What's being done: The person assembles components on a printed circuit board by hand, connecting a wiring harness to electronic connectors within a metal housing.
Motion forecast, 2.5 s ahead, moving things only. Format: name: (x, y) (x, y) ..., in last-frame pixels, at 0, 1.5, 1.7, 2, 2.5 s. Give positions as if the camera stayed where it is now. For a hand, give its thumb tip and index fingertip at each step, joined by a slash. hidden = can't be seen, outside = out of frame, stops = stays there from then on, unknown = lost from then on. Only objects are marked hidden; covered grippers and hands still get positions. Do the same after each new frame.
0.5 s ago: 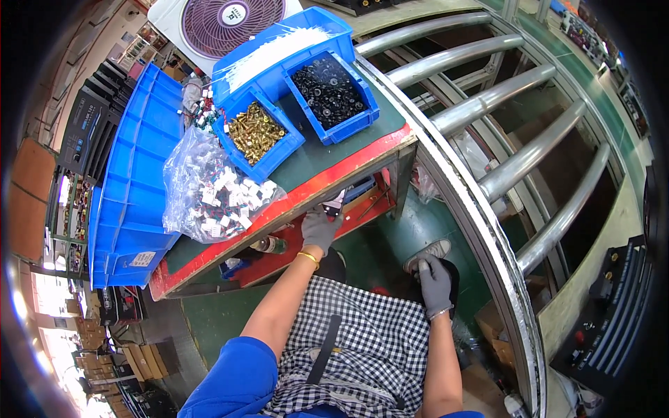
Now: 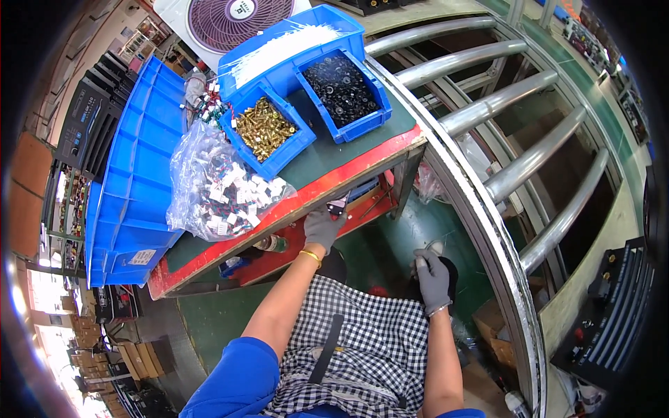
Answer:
left hand: (347, 215)/(318, 199) (345, 218)/(318, 213) (345, 218)/(318, 212) (344, 219)/(315, 206) (341, 228)/(326, 208)

